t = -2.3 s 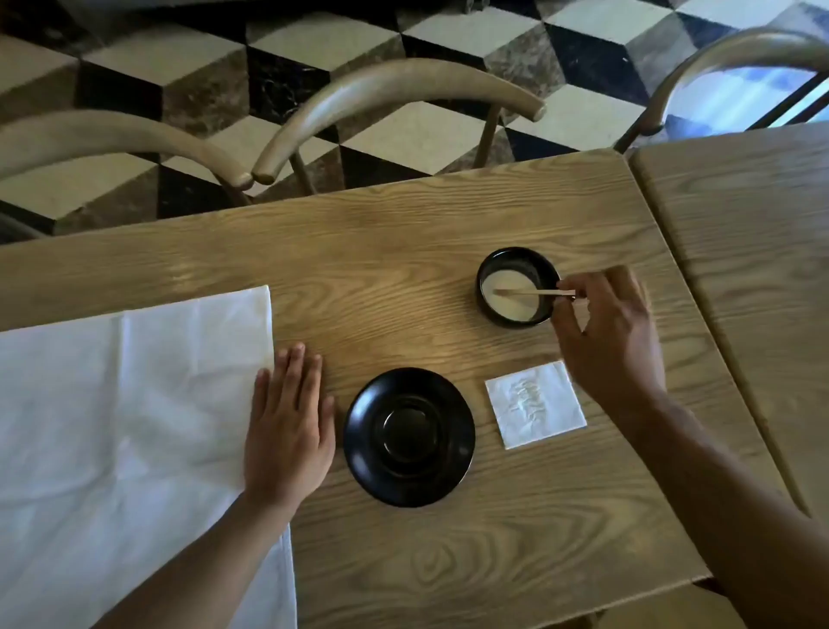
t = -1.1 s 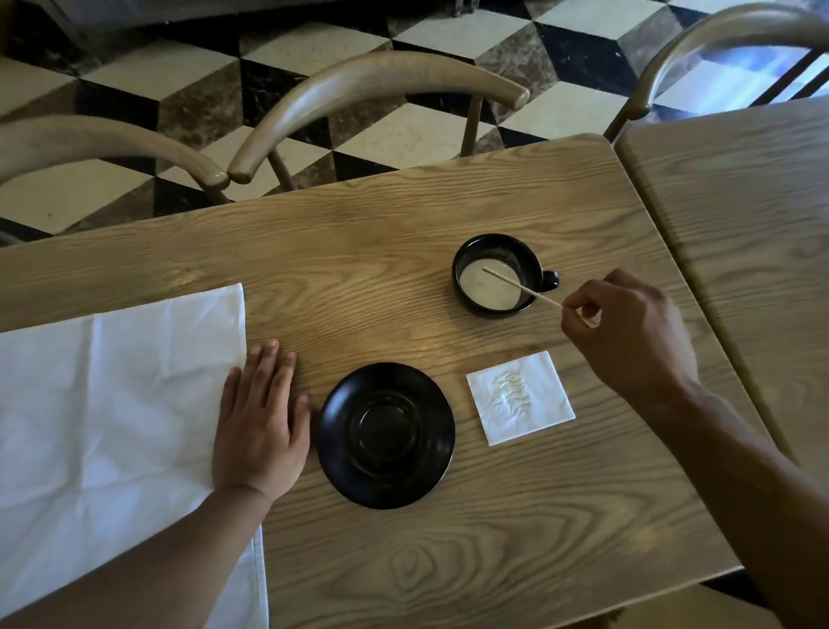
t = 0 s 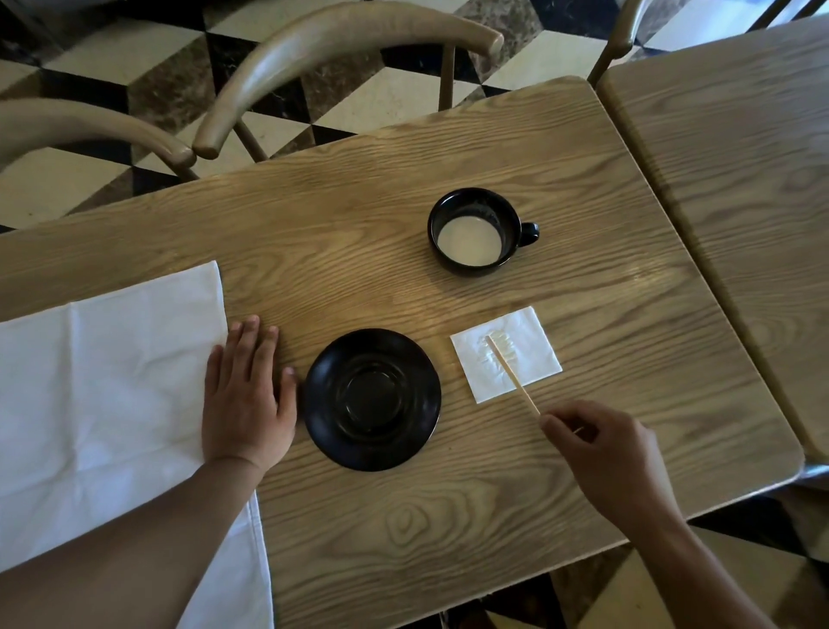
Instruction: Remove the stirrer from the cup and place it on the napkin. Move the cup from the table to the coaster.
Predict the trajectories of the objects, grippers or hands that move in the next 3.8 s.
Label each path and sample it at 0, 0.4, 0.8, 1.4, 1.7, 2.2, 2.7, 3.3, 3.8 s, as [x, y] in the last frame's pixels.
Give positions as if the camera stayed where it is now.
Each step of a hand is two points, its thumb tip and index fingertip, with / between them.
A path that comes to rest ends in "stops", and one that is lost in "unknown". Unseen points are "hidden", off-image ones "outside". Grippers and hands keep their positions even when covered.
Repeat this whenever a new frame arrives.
wooden stirrer: [516, 380] [516, 390] [515, 391] [493, 406] stops
black cup: [474, 231] [474, 231] [474, 231] [474, 231] [474, 232] [473, 232] [447, 237] [385, 338] [366, 387]
right hand: [542, 423]/[541, 430] [533, 420]/[538, 437] [532, 410]/[545, 428] [550, 219]/[526, 224] [531, 217]/[523, 239] [526, 222]/[528, 247] [502, 231]/[506, 263] [444, 323]/[455, 356] [424, 361]/[442, 390]

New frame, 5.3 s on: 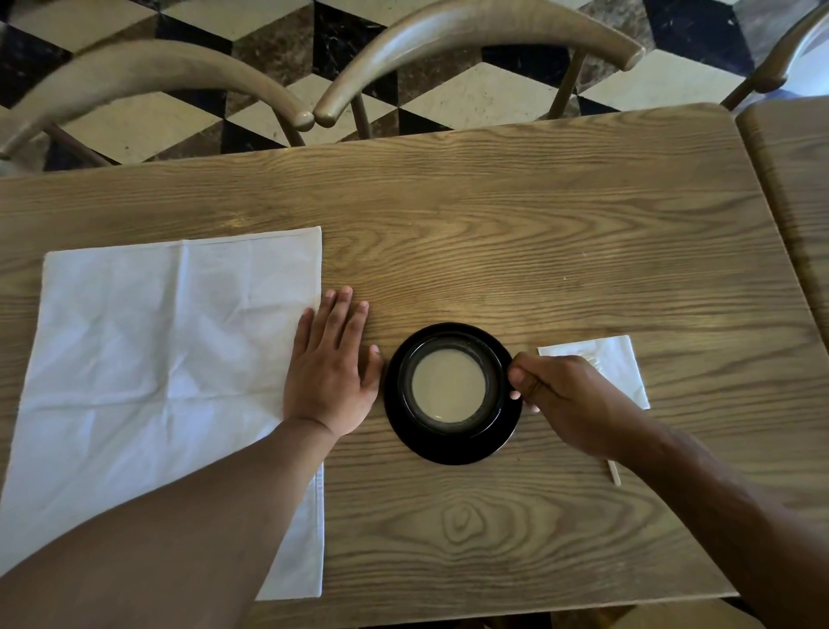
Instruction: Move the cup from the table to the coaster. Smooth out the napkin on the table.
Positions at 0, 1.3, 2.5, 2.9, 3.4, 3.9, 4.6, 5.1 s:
left hand: [369, 343]/[356, 303] [368, 344]/[356, 304] [372, 344]/[357, 301] [362, 406]/[350, 366] outside outside outside outside
right hand: [510, 369]/[516, 394] [514, 367]/[518, 395] [523, 456]/[520, 412] [504, 560]/[505, 499] outside outside outside outside

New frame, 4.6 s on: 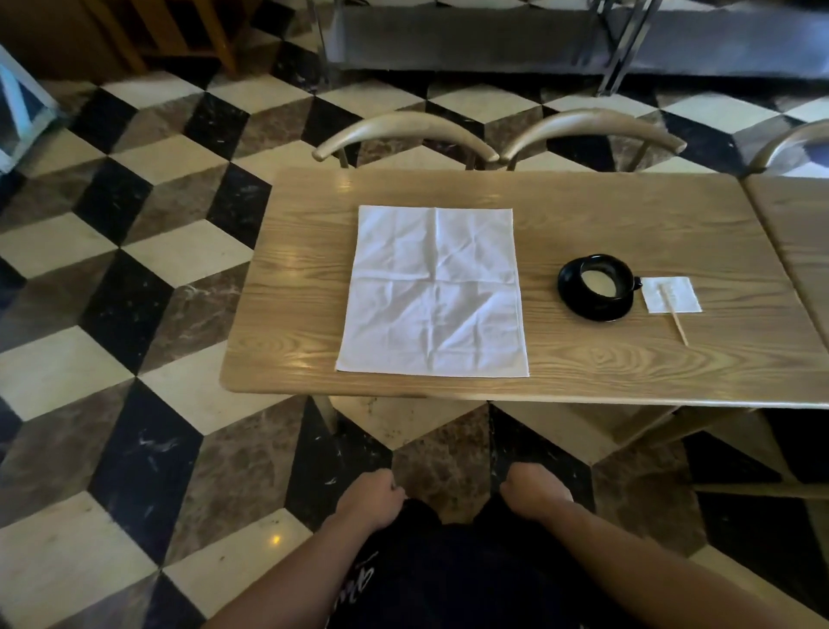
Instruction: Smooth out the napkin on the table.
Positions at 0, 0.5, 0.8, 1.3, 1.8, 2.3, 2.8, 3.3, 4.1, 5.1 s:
left hand: [401, 485]/[393, 499] [370, 411]/[365, 423] [368, 346]/[368, 346] [371, 320]/[368, 298] [368, 322]/[368, 301] [370, 328]/[367, 299] stops
right hand: [504, 485]/[505, 498] [459, 403]/[457, 412] [418, 344]/[416, 338] [381, 319]/[382, 297] [375, 318]/[385, 300] [411, 330]/[426, 302] [484, 331]/[503, 304] [383, 314]/[397, 291] [423, 334]/[439, 304] [477, 333]/[496, 302]

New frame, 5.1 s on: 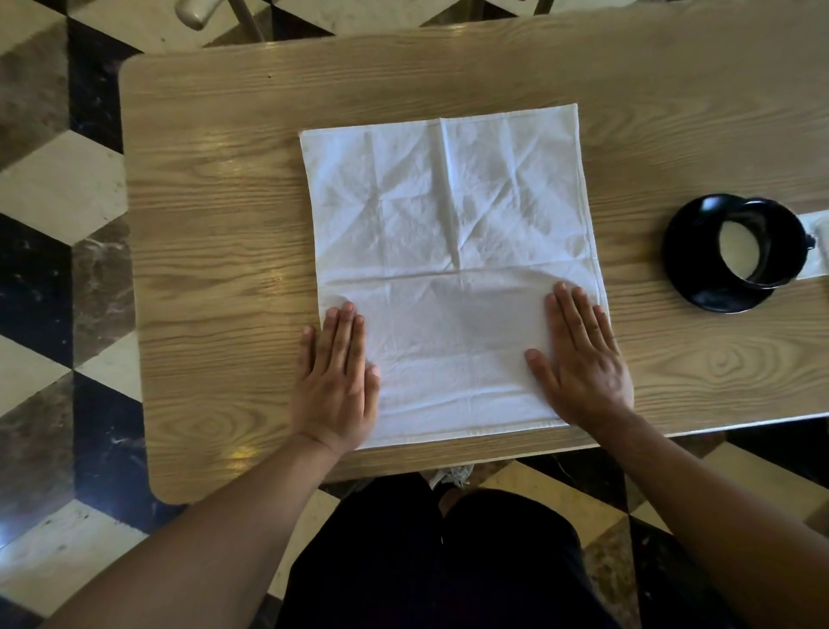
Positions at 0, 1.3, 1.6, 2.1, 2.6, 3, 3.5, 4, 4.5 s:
left hand: [368, 367]/[352, 316] [356, 292]/[337, 228] [345, 278]/[328, 230] [342, 280]/[328, 229] [344, 277]/[328, 229] [349, 284]/[331, 229] [343, 279]/[328, 229] [344, 276]/[328, 228] [347, 200]/[329, 156]
right hand: [533, 348]/[561, 294] [320, 256]/[330, 215] [351, 259]/[365, 215] [467, 248]/[491, 195] [519, 223]/[549, 181] [335, 259]/[353, 219] [465, 252]/[490, 201] [519, 233]/[544, 189] [379, 179]/[388, 134]

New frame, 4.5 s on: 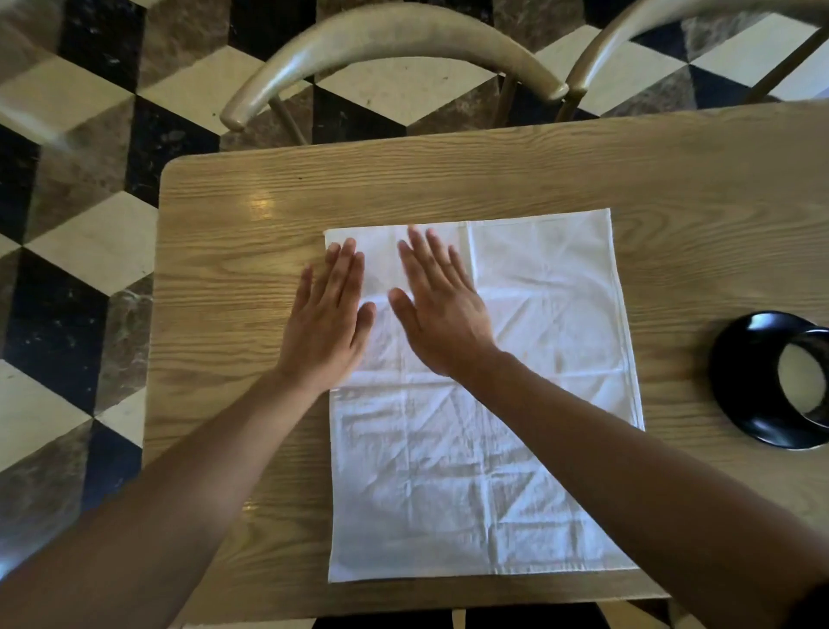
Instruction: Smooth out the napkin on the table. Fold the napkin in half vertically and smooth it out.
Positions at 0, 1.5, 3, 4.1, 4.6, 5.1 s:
left hand: [365, 303]/[350, 257] [356, 295]/[339, 247] [356, 295]/[339, 249] [326, 251]/[330, 237] [327, 244]/[327, 257] [318, 221]/[317, 227]
right hand: [398, 288]/[410, 241] [526, 241]/[550, 204] [543, 254]/[570, 212] [615, 227]/[592, 204] [609, 217]/[609, 218] [614, 200]/[613, 202]

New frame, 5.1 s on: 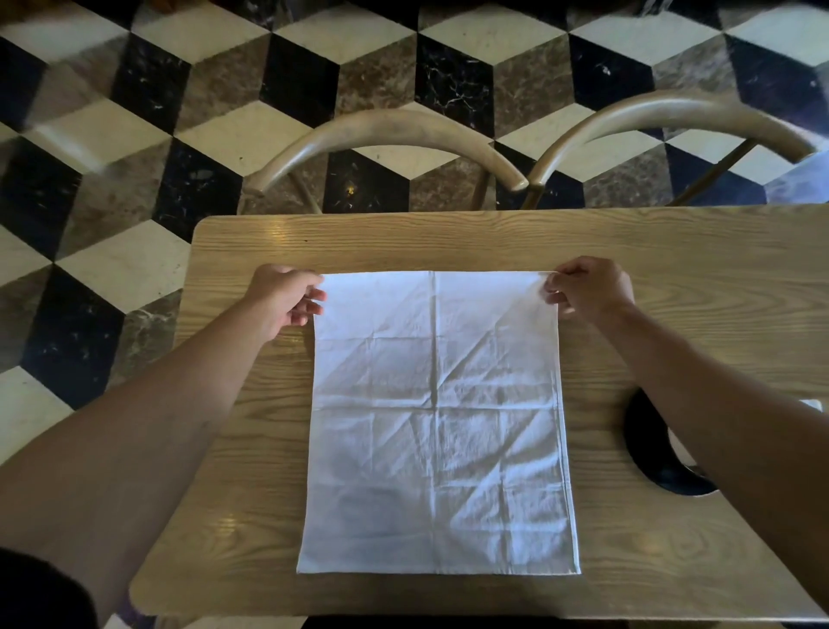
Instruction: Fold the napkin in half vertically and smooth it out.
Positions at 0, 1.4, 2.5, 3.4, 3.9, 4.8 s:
large white cloth napkin: [434, 407] [436, 477] [440, 484] [437, 487] [436, 487] [443, 485]
left hand: [316, 280]/[315, 285] [291, 532]/[292, 534] [304, 563]/[302, 572] [284, 517]/[284, 507] [325, 455]/[315, 413] [336, 452]/[314, 405]
right hand: [552, 279]/[551, 281] [585, 519]/[588, 525] [587, 566]/[590, 594] [560, 529]/[559, 521] [348, 443]/[358, 402] [387, 440]/[408, 392]

